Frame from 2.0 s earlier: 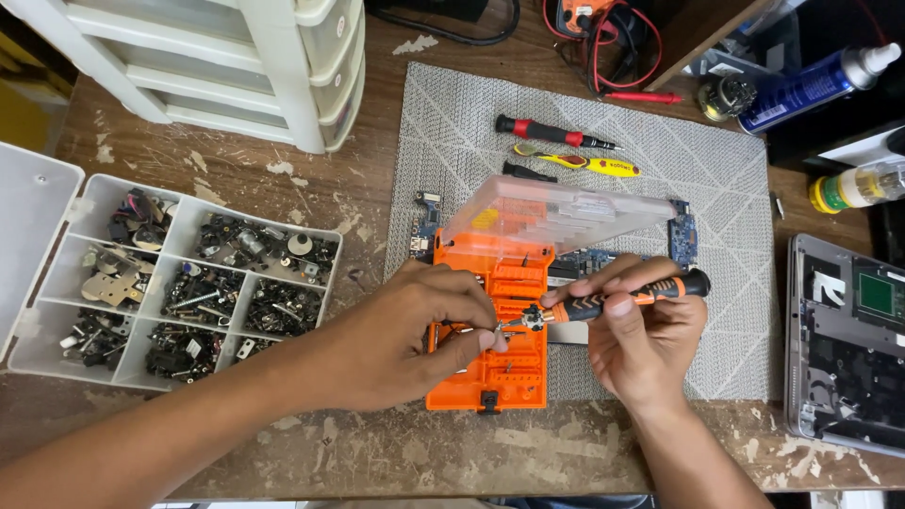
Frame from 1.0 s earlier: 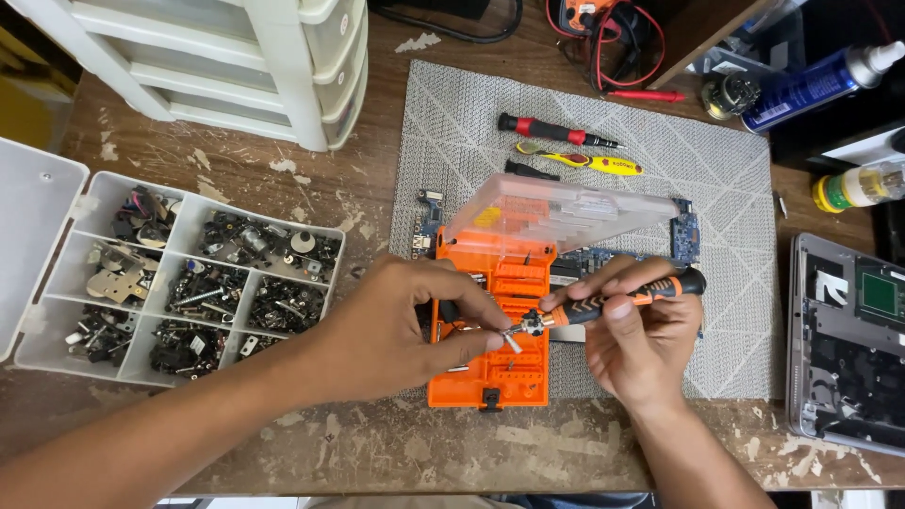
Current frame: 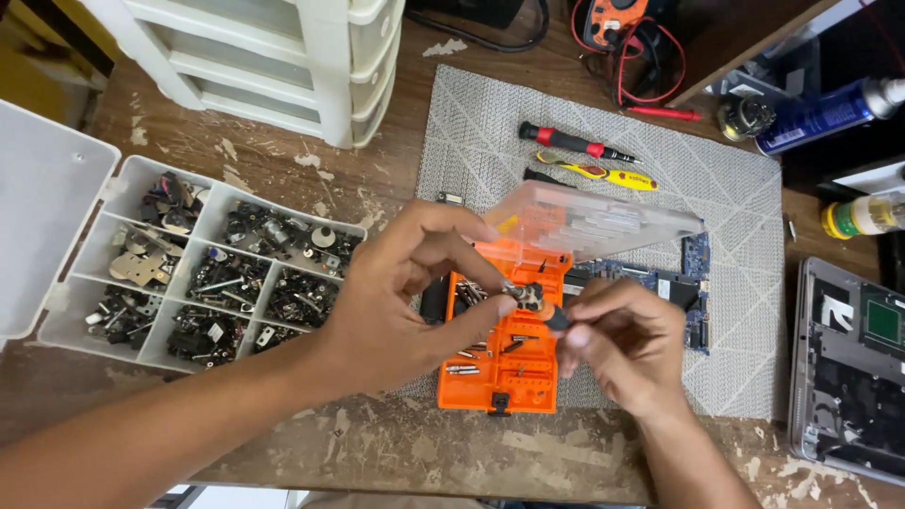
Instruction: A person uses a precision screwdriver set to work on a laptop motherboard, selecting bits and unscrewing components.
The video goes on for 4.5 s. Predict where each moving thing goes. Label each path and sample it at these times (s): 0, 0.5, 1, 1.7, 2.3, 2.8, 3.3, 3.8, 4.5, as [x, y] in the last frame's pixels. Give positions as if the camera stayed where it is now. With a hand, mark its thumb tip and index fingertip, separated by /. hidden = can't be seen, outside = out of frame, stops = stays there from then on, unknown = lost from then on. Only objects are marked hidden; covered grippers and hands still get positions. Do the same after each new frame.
orange and black precision screwdriver: [557, 317] [537, 352] [540, 353] [546, 359] [541, 356] [536, 353] [535, 356] [535, 358] [541, 353]
small silver screwdriver bit: [511, 290] [519, 297] [523, 300] [519, 302] [518, 302] [519, 306] [518, 309] [519, 319] [527, 347]
left hand: [510, 306]/[490, 243] [511, 315]/[523, 255] [514, 316]/[525, 274] [515, 314]/[527, 285] [516, 321]/[520, 292] [517, 326]/[522, 291] [515, 321]/[521, 295] [511, 331]/[521, 301] [524, 362]/[530, 341]
right hand: [570, 333]/[575, 325] [540, 357]/[524, 326] [536, 366]/[532, 325] [538, 374]/[538, 327] [538, 365]/[522, 332] [535, 363]/[515, 332] [530, 368]/[521, 329] [528, 373]/[522, 336] [541, 364]/[533, 333]

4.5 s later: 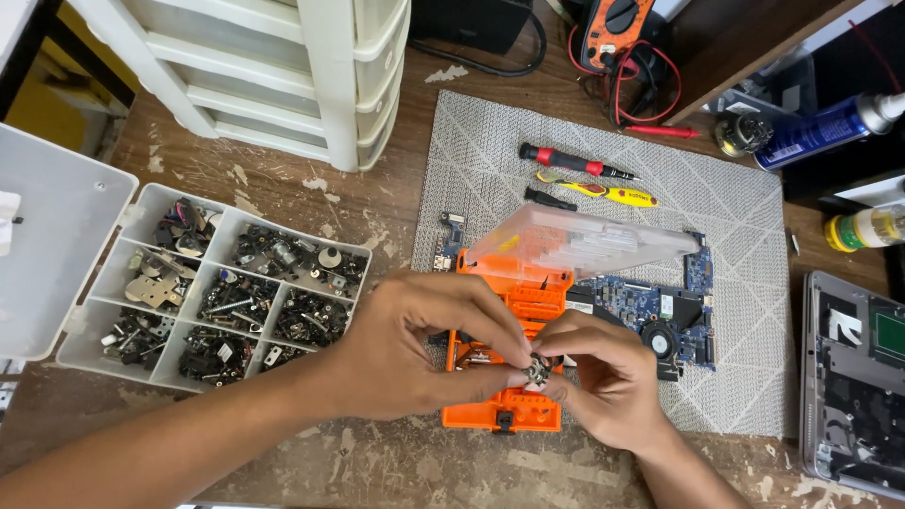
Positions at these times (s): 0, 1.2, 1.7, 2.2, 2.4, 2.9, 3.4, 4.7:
orange and black precision screwdriver: [543, 370] [569, 376] [570, 374] [572, 368] [588, 332] [578, 338] [566, 343] [570, 370]
small silver screwdriver bit: [529, 365] [516, 362] [521, 361] [520, 343] [513, 318] [523, 335] [524, 320] [523, 340]
left hand: [524, 380]/[530, 360] [515, 362]/[526, 351] [511, 355]/[530, 351] [502, 327]/[515, 330] [508, 323]/[512, 315] [520, 342]/[530, 327] [515, 341]/[510, 309] [517, 377]/[522, 318]
right hand: [543, 382]/[536, 351] [547, 395]/[554, 354] [546, 393]/[550, 352] [556, 385]/[554, 366] [583, 347]/[584, 337] [574, 356]/[573, 341] [562, 361]/[560, 346] [573, 376]/[555, 359]

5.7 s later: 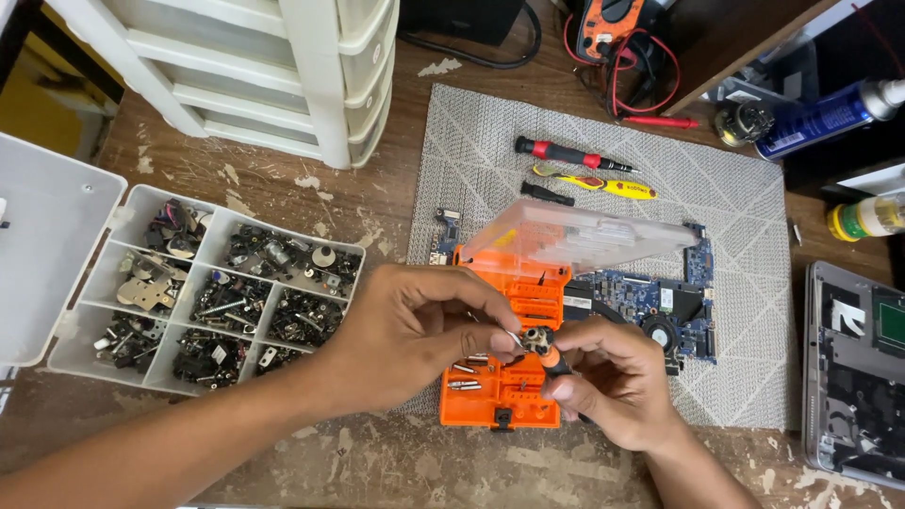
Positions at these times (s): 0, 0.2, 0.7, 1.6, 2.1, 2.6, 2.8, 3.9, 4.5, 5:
orange and black precision screwdriver: [557, 368] [557, 363] [548, 360] [710, 301] [813, 294] [760, 298] [744, 301] [741, 302] [741, 301] [741, 312]
small silver screwdriver bit: [515, 341] [501, 301] [511, 329] [673, 278] [716, 297] [709, 321] [696, 324] stops
left hand: [512, 343]/[518, 328] [491, 303]/[498, 289] [514, 340]/[521, 322] [508, 332]/[536, 318] [592, 360]/[573, 365] [642, 378]/[631, 346] [632, 380]/[628, 346] [626, 375]/[631, 340] stops
right hand: [552, 384]/[549, 356] [549, 380]/[553, 359] [541, 379]/[542, 348] [712, 317]/[686, 284] [778, 312]/[833, 274] [738, 315]/[817, 279] [727, 317]/[794, 286] [722, 317]/[794, 295] [725, 316]/[791, 297] [736, 322]/[793, 317]

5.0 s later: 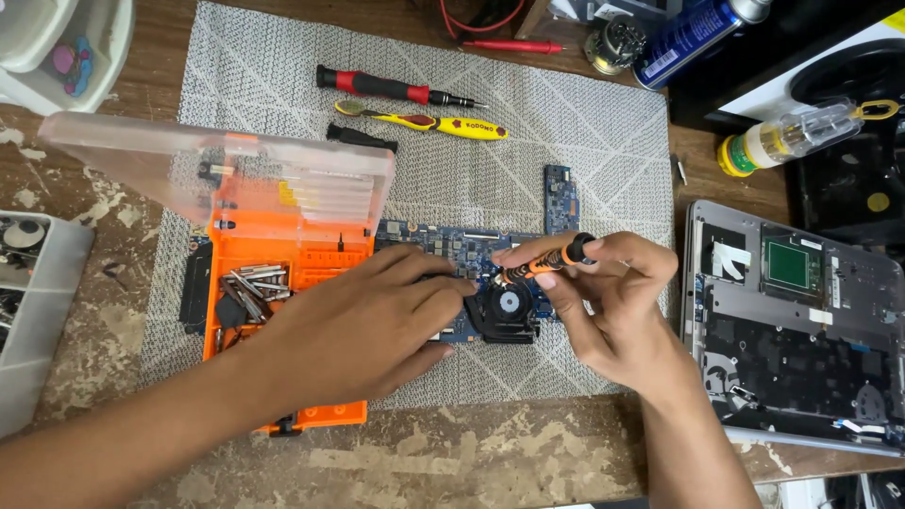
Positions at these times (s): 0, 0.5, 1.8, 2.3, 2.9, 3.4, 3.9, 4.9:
orange and black precision screwdriver: [546, 263] [540, 268] [566, 245] [582, 242] [584, 269] [590, 272] [591, 273] [585, 281]
small silver screwdriver bit: [495, 283] [494, 283] [503, 282] [494, 307] [487, 325] [483, 325] [482, 325] [476, 324]
left hand: [446, 350]/[450, 312] [446, 350]/[456, 305] [450, 336]/[456, 302] [454, 339]/[459, 311] [473, 343]/[406, 341] [461, 345]/[383, 329] [465, 339]/[422, 340] [461, 343]/[386, 320]
right hand: [551, 277]/[591, 264] [542, 285]/[578, 270] [545, 265]/[621, 227] [573, 259]/[652, 199] [579, 282]/[663, 231] [578, 286]/[674, 239] [579, 288]/[674, 249] [571, 293]/[667, 261]

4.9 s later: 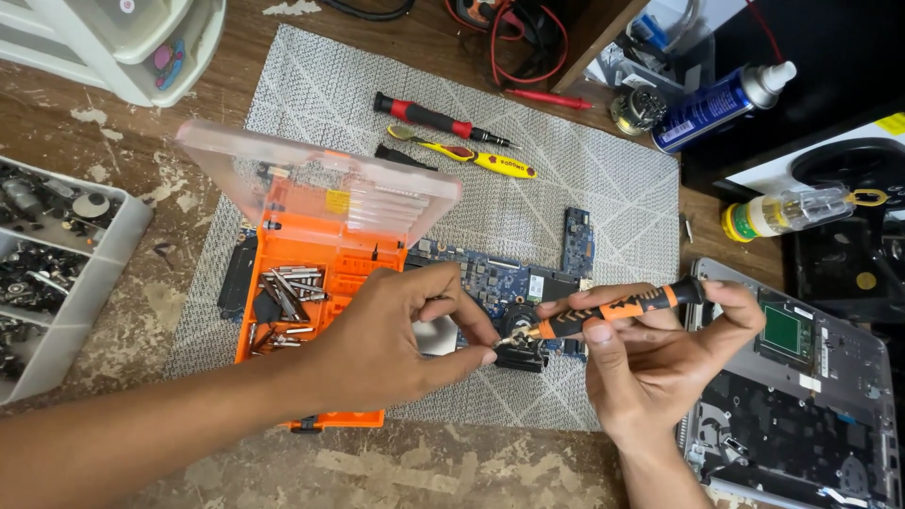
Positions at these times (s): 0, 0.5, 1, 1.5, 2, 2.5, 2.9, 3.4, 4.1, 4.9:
orange and black precision screwdriver: [611, 312] [611, 314] [604, 327] [602, 323] [600, 315] [654, 289] [665, 263] [661, 264] [654, 268] [641, 274]
small silver screwdriver bit: [505, 341] [501, 342] [500, 339] [497, 340] [500, 336] [544, 310] [568, 282] [565, 282] [559, 295] hidden
left hand: [489, 357]/[426, 325] [483, 350]/[423, 325] [481, 348]/[427, 322] [478, 349]/[428, 324] [481, 348]/[427, 322] [471, 336]/[459, 339] [473, 293]/[519, 273] [482, 257]/[512, 244] [552, 308]/[495, 313] [363, 314]/[348, 308]
right hand: [597, 322]/[688, 302] [594, 327]/[691, 307] [583, 337]/[684, 322] [567, 334]/[685, 317] [572, 332]/[674, 299] [627, 295]/[746, 284] [636, 269]/[761, 250] [637, 266]/[759, 249] [644, 271]/[740, 246] [631, 280]/[710, 258]

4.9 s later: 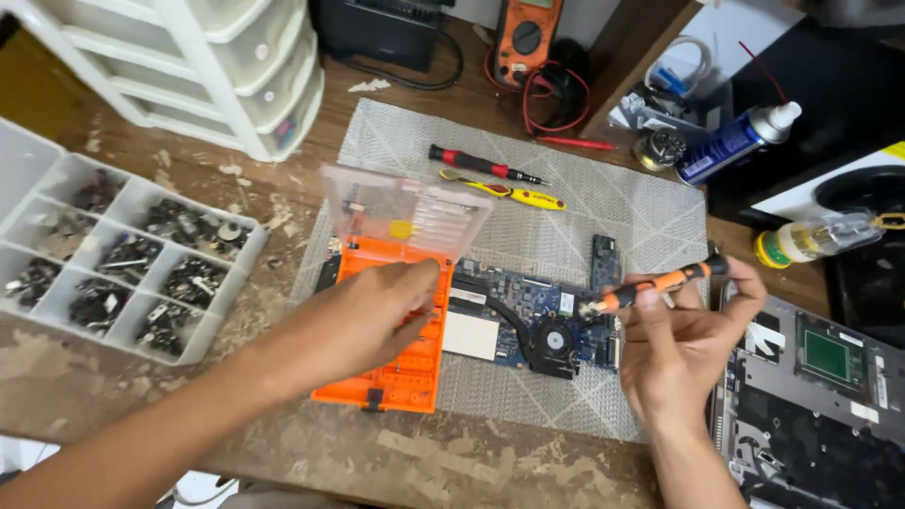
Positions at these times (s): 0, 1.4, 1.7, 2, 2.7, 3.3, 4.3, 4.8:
orange and black precision screwdriver: [655, 286] [629, 296] [628, 297] [617, 296] [552, 280] [557, 259] [533, 276] [540, 277]
left hand: [420, 316]/[409, 308] [532, 324]/[536, 312] [519, 316]/[525, 299] [463, 310]/[490, 282] [384, 355]/[390, 356] [387, 347]/[387, 353] [398, 343]/[393, 363] [386, 343]/[388, 351]
right hand: [645, 290]/[716, 270] [615, 310]/[695, 279] [619, 306]/[697, 276] [605, 305]/[682, 271] [531, 290]/[618, 250] [527, 271]/[635, 234] [502, 290]/[592, 255] [512, 290]/[600, 255]

